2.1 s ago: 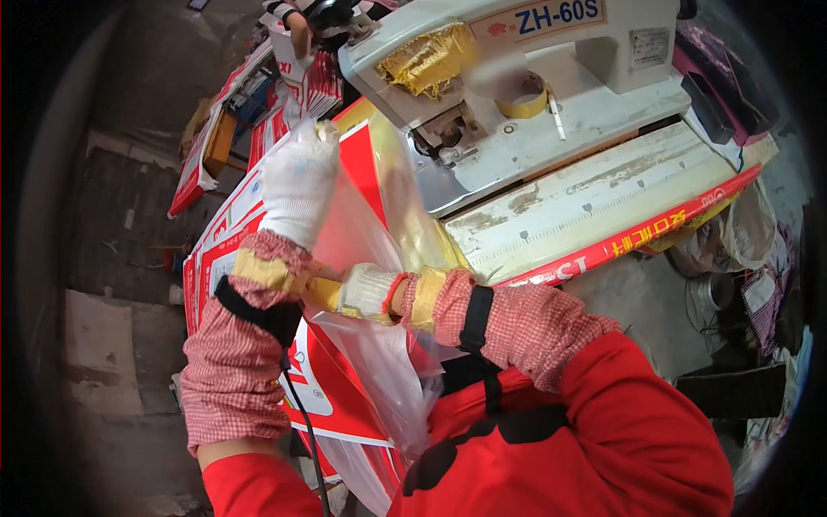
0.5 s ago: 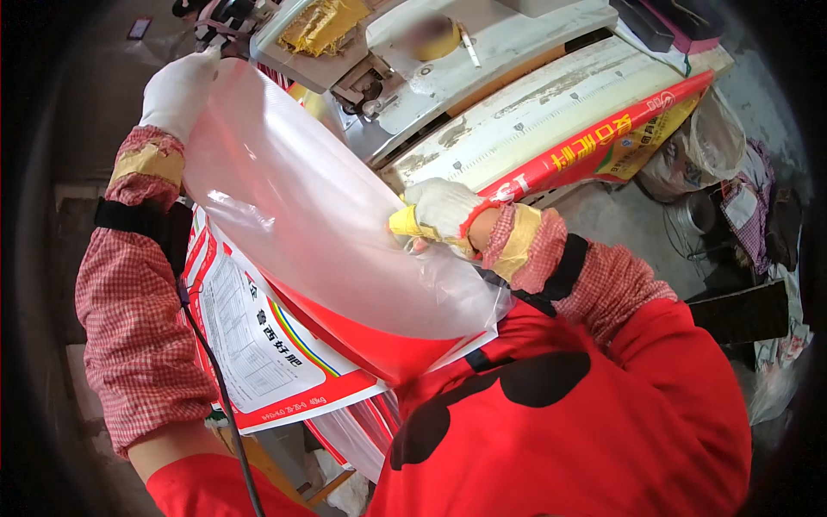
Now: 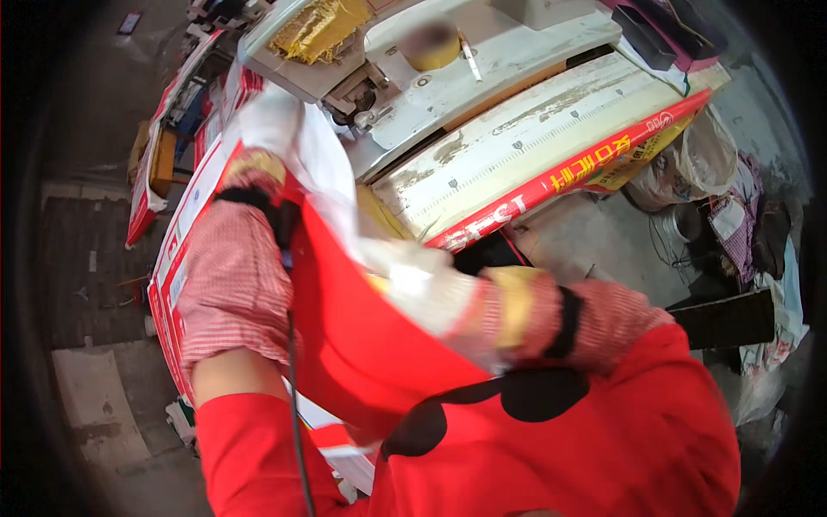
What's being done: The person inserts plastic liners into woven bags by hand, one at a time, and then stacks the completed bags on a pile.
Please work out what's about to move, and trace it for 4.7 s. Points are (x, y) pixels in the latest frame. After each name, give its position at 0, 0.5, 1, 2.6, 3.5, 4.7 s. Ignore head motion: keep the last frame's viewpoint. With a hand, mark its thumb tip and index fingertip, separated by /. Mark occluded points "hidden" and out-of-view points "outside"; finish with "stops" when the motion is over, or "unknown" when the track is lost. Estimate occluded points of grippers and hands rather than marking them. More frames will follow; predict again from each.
red and white LUXI woven bag with clear liner: (349, 323) (375, 292) (364, 282) (295, 234) (289, 240) (260, 163)
left hand: (278, 98)/(277, 92) (326, 113)/(326, 112) (319, 121)/(329, 112) (458, 402)/(456, 390) (463, 386)/(462, 380) (326, 321)/(312, 305)
right hand: (362, 275)/(351, 259) (491, 266)/(472, 240) (479, 284)/(456, 246) (384, 183)/(381, 163) (406, 235)/(424, 238) (345, 166)/(350, 168)

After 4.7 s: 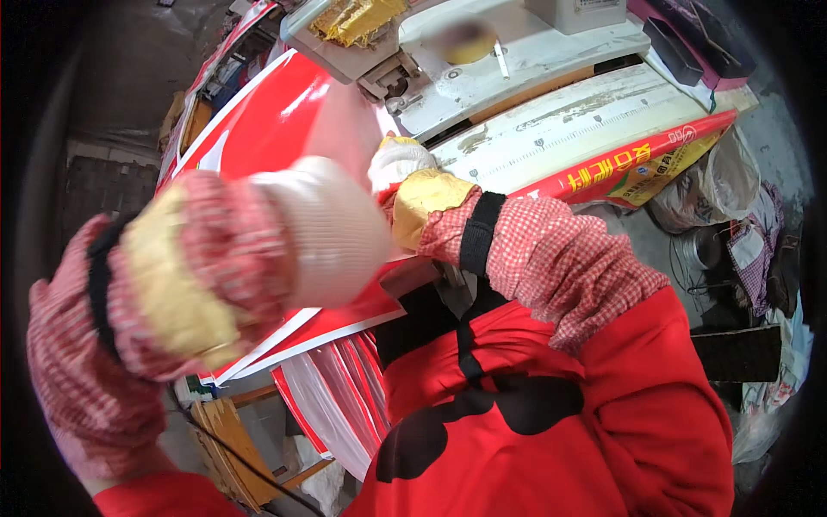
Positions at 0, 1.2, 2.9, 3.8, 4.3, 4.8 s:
red and white LUXI woven bag with clear liner: (284, 136) (287, 81) (168, 309) (207, 369) (189, 386) (227, 441)
left hand: (327, 286)/(316, 269) (402, 237)/(391, 220) (127, 353)/(105, 347) (258, 399)/(264, 388) (292, 422)/(290, 410) (266, 493)/(266, 487)
right hand: (367, 147)/(372, 151) (371, 130)/(376, 138) (256, 398)/(251, 391) (156, 69)/(162, 108) (210, 230)/(216, 227) (263, 247)/(261, 242)

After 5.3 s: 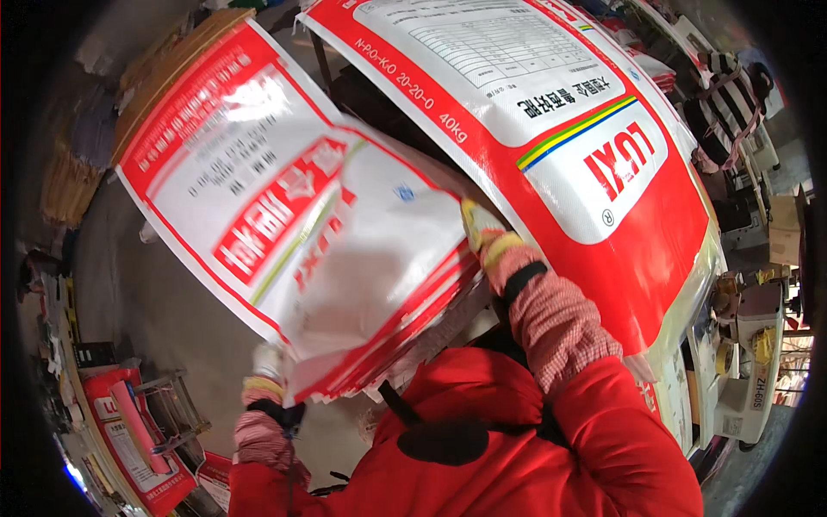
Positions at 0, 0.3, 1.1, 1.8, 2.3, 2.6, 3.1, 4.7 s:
red and white LUXI woven bag with clear liner: (297, 213) (367, 215) (617, 372) stops
red and white LUXI woven bag with clear liner: (562, 136) (562, 136) (617, 193) (624, 180) (637, 186) (607, 189) (624, 187) (572, 229)
left hand: (282, 341)/(283, 342) (300, 321)/(295, 324) (322, 242)/(311, 221) (687, 306)/(675, 306) (680, 297)/(680, 300) (486, 399)/(491, 399) (683, 310)/(690, 308) (769, 206)/(767, 203)
right hand: (477, 198)/(481, 193) (500, 234)/(493, 229) (641, 364)/(628, 348) (654, 324)/(649, 322) (667, 299)/(672, 279) (691, 236)/(685, 227) (659, 290)/(669, 250) (649, 349)/(646, 341)

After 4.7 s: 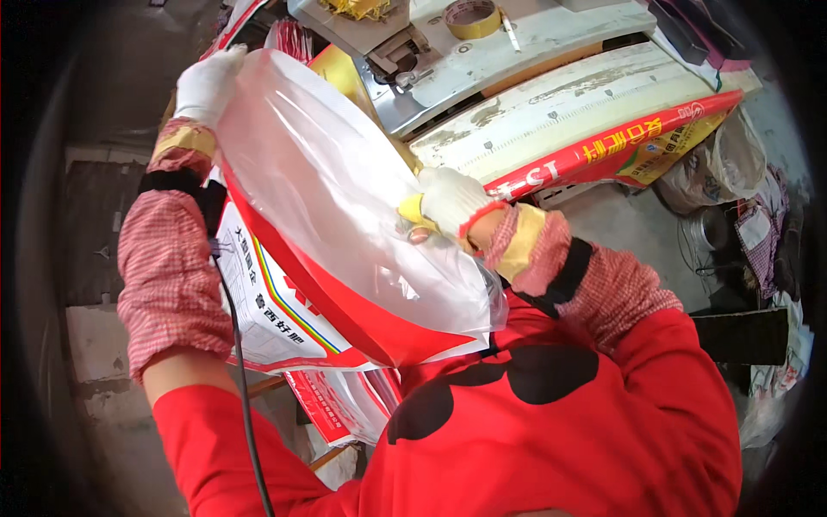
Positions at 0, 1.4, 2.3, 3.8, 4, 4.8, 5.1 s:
red and white LUXI woven bag with clear liner: (329, 265) (372, 219) (344, 197) (326, 160) (298, 148) (281, 104) (298, 145)
left hand: (234, 61)/(240, 52) (365, 96)/(372, 93) (345, 54)/(347, 47) (303, 275)/(372, 250) (389, 320)/(384, 312) (357, 258)/(364, 246) (458, 294)/(460, 281)
right hand: (420, 202)/(422, 195) (512, 270)/(509, 236) (415, 102)/(406, 100) (430, 166)/(429, 148) (394, 160)/(407, 154) (361, 136)/(366, 150) (369, 176)/(378, 165)

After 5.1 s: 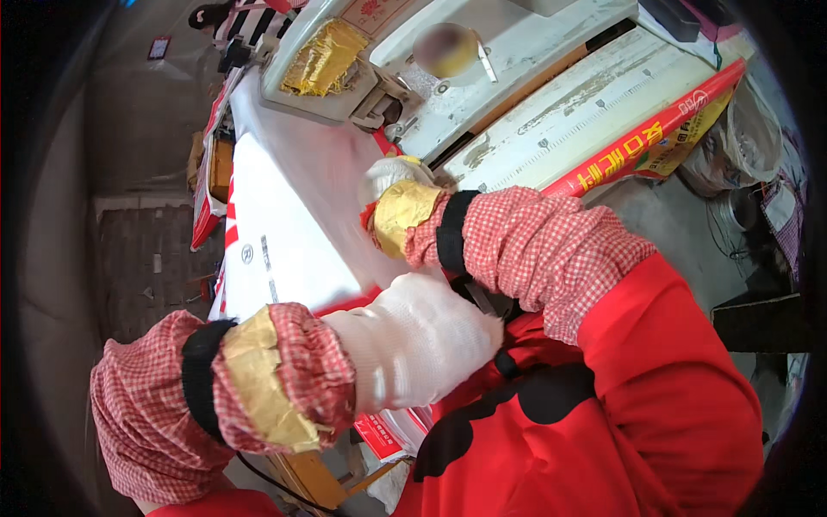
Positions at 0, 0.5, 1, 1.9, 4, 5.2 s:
red and white LUXI woven bag with clear liner: (304, 220) (320, 218) (282, 174) (281, 297) (378, 413) (372, 409)
left hand: (448, 352)/(450, 339) (323, 202)/(332, 183) (423, 224)/(412, 220) (264, 419)/(269, 402) (364, 407)/(357, 406) (324, 282)/(325, 275)
right hand: (381, 224)/(388, 212) (385, 224)/(401, 217) (389, 168)/(396, 161) (294, 412)/(320, 414) outside outside

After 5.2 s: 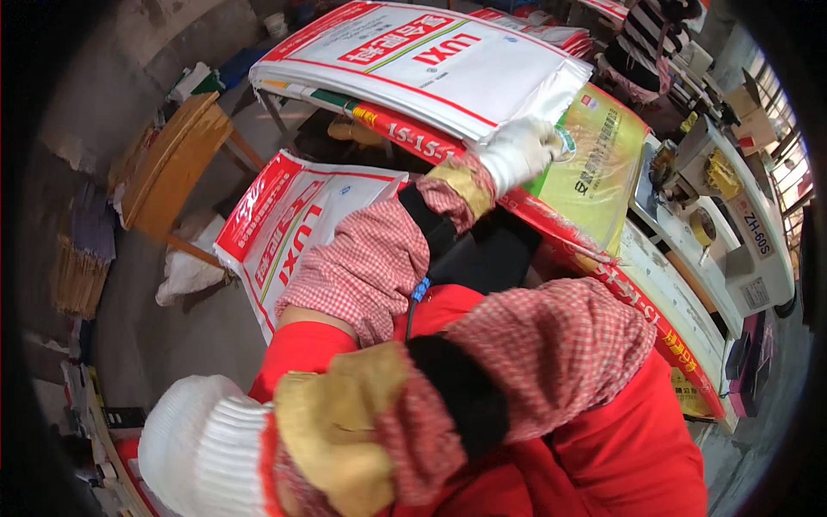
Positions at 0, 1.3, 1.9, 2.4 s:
left hand: (554, 153)/(549, 149) (519, 192)/(526, 170) (519, 193)/(521, 182) (549, 416)/(540, 411)
right hand: outside/(195, 507) (601, 232)/(591, 219) (625, 287)/(620, 259) (655, 345)/(649, 314)

